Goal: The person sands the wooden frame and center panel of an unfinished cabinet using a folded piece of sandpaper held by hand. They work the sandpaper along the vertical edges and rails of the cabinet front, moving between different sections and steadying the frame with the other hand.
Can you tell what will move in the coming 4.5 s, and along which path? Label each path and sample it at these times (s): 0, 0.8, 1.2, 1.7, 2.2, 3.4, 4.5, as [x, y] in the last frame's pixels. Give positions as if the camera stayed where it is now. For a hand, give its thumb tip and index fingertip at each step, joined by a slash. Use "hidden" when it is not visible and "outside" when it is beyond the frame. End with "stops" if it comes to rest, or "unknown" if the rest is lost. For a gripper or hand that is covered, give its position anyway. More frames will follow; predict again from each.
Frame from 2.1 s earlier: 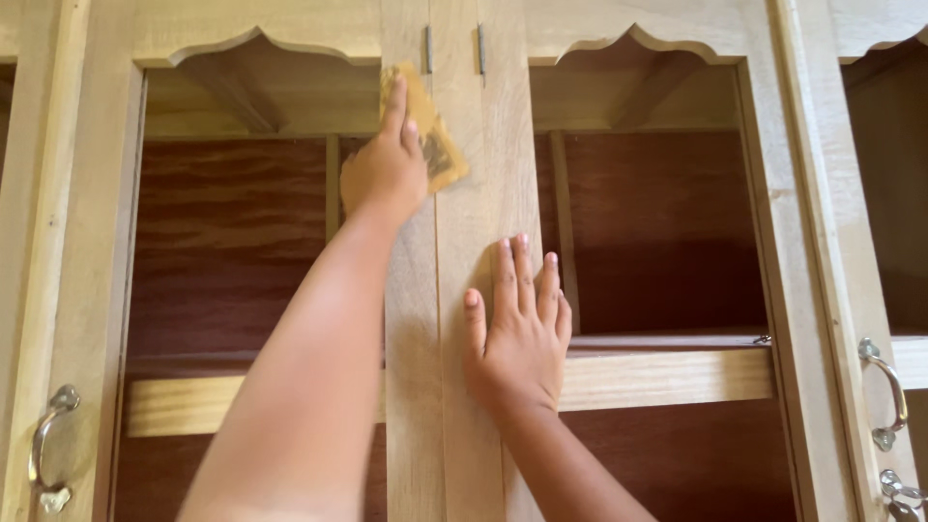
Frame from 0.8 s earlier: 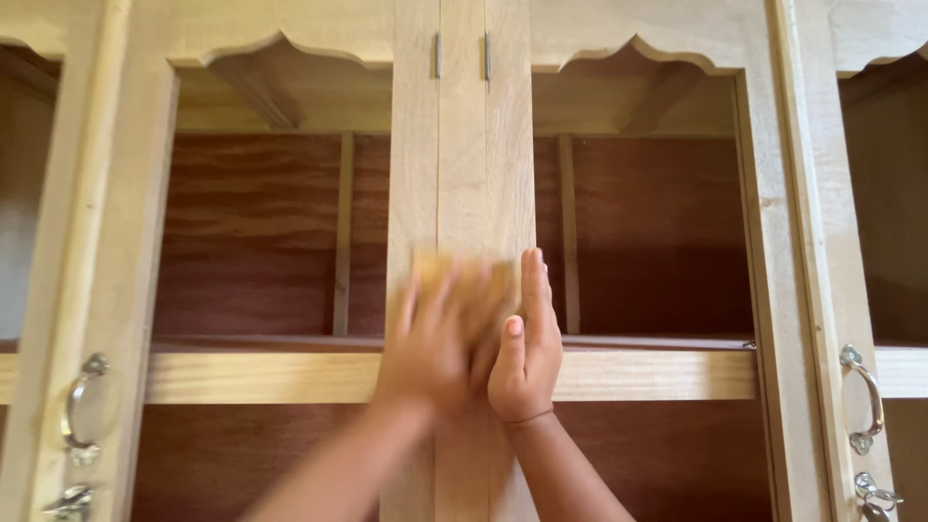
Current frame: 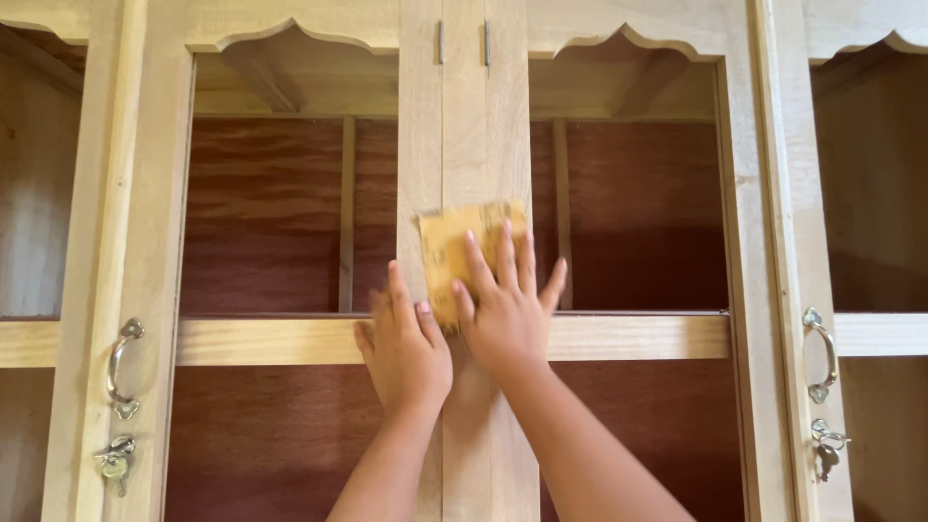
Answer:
folded yellow-backed sandpaper: [473, 264] [486, 139] [483, 284] [475, 290] [478, 185] [437, 124] [426, 250]
left hand: [421, 300]/[401, 258] [420, 317]/[401, 283] [408, 306]/[400, 275] [378, 320]/[386, 285] [395, 315]/[396, 282] [462, 127]/[454, 84] [433, 230]/[422, 182]
right hand: [462, 293]/[475, 245] [449, 140]/[453, 92] [444, 293]/[441, 236] [436, 308]/[429, 252] [440, 194]/[441, 145] [498, 357]/[507, 312] [498, 355]/[510, 307]

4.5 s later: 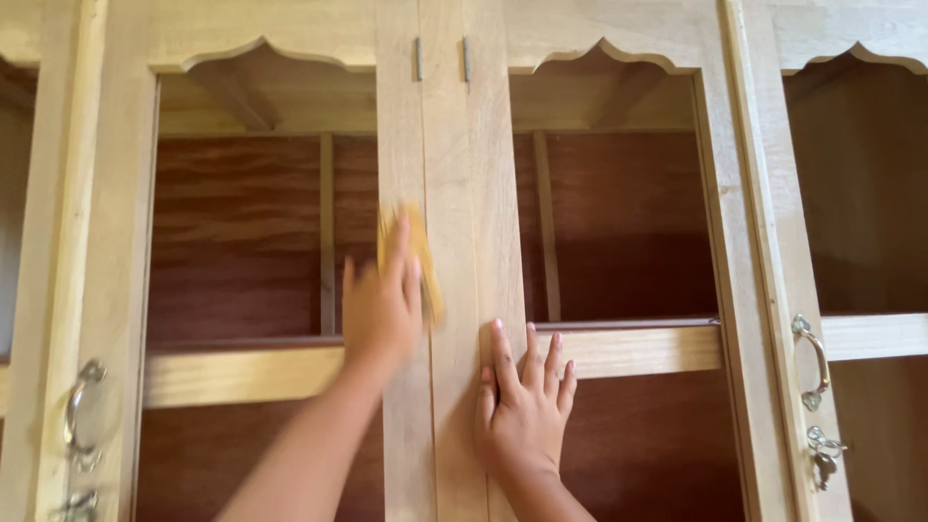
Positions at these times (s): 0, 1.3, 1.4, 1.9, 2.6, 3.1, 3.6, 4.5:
folded yellow-backed sandpaper: [410, 268] [458, 139] [455, 135] [420, 450] [442, 496] [426, 380] outside outside
left hand: [417, 248]/[403, 199] [499, 157]/[508, 113] [496, 146]/[502, 100] [472, 473]/[489, 418] outside/[511, 484] [467, 394]/[463, 340] outside outside
right hand: [489, 374]/[499, 324] [489, 391]/[538, 338] [488, 388]/[536, 336] [509, 385]/[529, 331] [546, 469]/[507, 469] [548, 462]/[520, 463] outside/[543, 519] outside

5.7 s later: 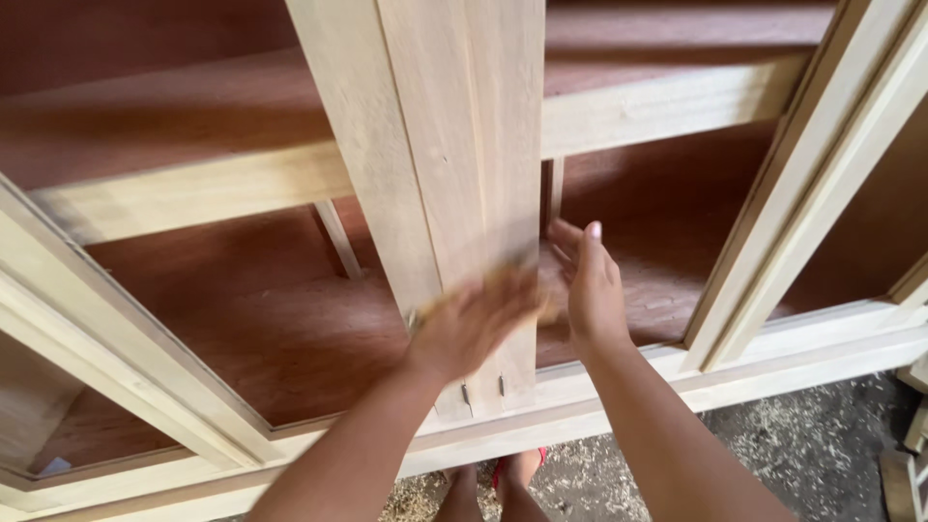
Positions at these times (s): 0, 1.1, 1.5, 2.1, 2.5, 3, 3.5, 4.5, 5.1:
folded yellow-backed sandpaper: [486, 302] [458, 214] [469, 271] [490, 42] [606, 55] outside outside hidden outside
left hand: [496, 313]/[541, 277] [497, 256]/[515, 202] [498, 291]/[534, 263] [531, 113]/[556, 54] outside/[638, 5] outside outside unknown
right hand: [598, 226]/[556, 218] [600, 287]/[579, 280] [595, 299]/[572, 294] [623, 260]/[593, 245] [671, 69]/[679, 0] outside outside outside outside

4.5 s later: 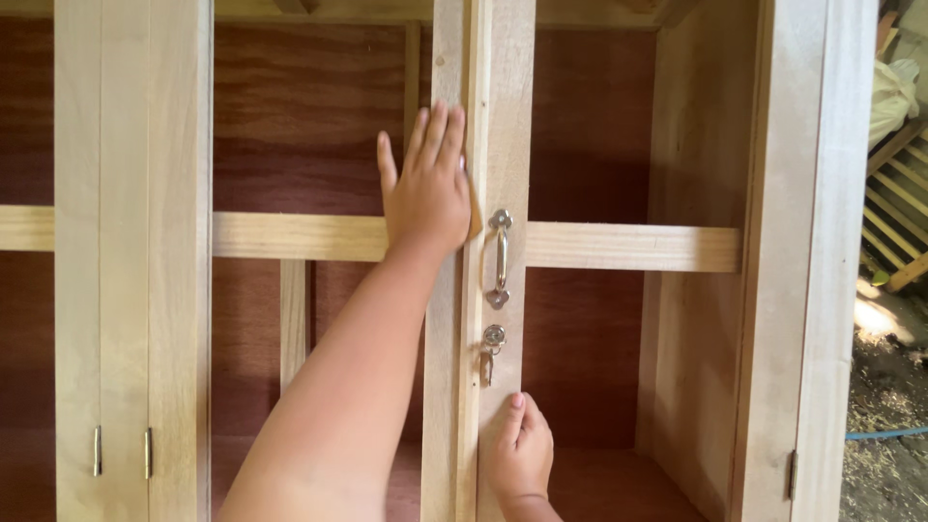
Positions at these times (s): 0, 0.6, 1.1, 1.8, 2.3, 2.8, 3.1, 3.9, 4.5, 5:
folded yellow-backed sandpaper: [447, 181] [437, 299] [448, 347] [453, 220] [453, 177] [457, 145] [446, 407] [452, 451] [456, 409] [460, 265]
left hand: [457, 176]/[455, 123] [473, 285]/[459, 233] [486, 328]/[488, 276] [489, 245]/[500, 199] [489, 206]/[494, 156] [485, 181]/[493, 133] [478, 415]/[484, 364] [482, 464]/[483, 410] [479, 423]/[481, 370] [470, 297]/[473, 252]

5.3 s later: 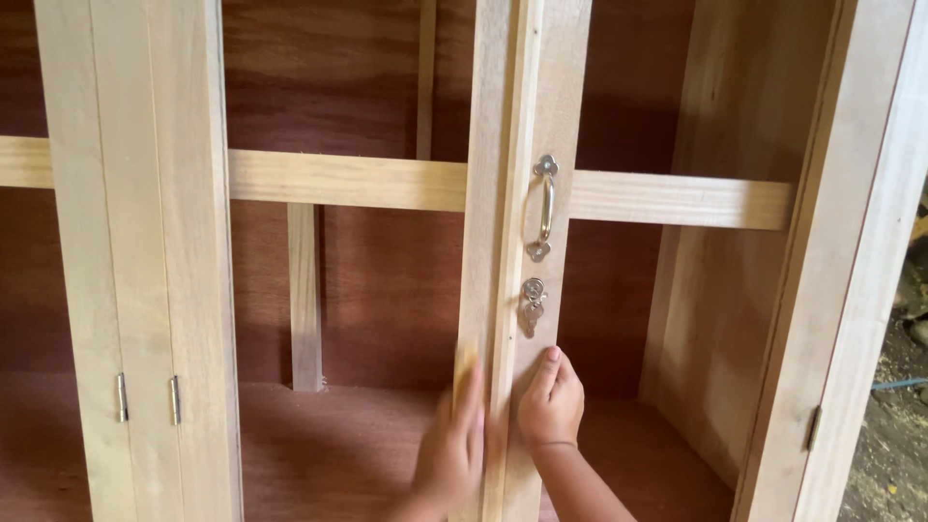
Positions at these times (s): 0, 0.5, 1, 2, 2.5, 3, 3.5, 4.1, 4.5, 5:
folded yellow-backed sandpaper: [467, 403] [468, 436] [472, 288] [468, 341] [482, 184] [452, 506] [470, 331] [475, 261] [464, 479] [489, 400]
left hand: [477, 396]/[474, 346] [477, 431]/[474, 382] [480, 322]/[480, 275] [480, 366]/[481, 323] [488, 217]/[501, 157] outside/[484, 499] [479, 346]/[493, 306] [509, 301]/[505, 251] [512, 498]/[516, 446] [428, 438]/[451, 427]
right hand: [553, 347]/[533, 362] [553, 349]/[535, 368] [550, 350]/[532, 366] [549, 347]/[530, 354] [547, 348]/[529, 366] [557, 338]/[543, 338] [570, 385]/[562, 358] [566, 422]/[543, 400] [591, 437]/[575, 406] [475, 423]/[494, 369]

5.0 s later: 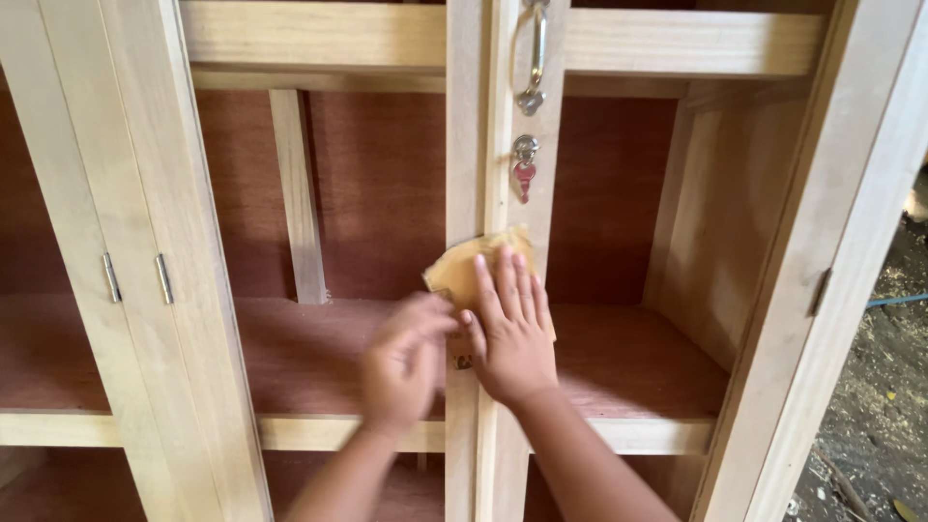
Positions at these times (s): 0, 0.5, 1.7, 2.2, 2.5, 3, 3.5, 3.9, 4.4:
folded yellow-backed sandpaper: [486, 290] [509, 299] [527, 285] [516, 431] [534, 232] [526, 365] [521, 411] [545, 249] [544, 265]
left hand: [424, 325]/[448, 313] [403, 389]/[394, 390] [405, 388]/[392, 395] [403, 385]/[392, 393] [405, 387]/[392, 395] [405, 387]/[392, 397] [404, 387]/[393, 399] [407, 391]/[396, 396] [410, 392]/[399, 384]
right hand: [472, 311]/[491, 260] [524, 261]/[574, 235] [524, 248]/[535, 250] [504, 397]/[516, 400] [535, 204]/[536, 214] [522, 331]/[532, 319] [530, 367]/[532, 369] [570, 217]/[552, 246] [570, 228]/[548, 256]

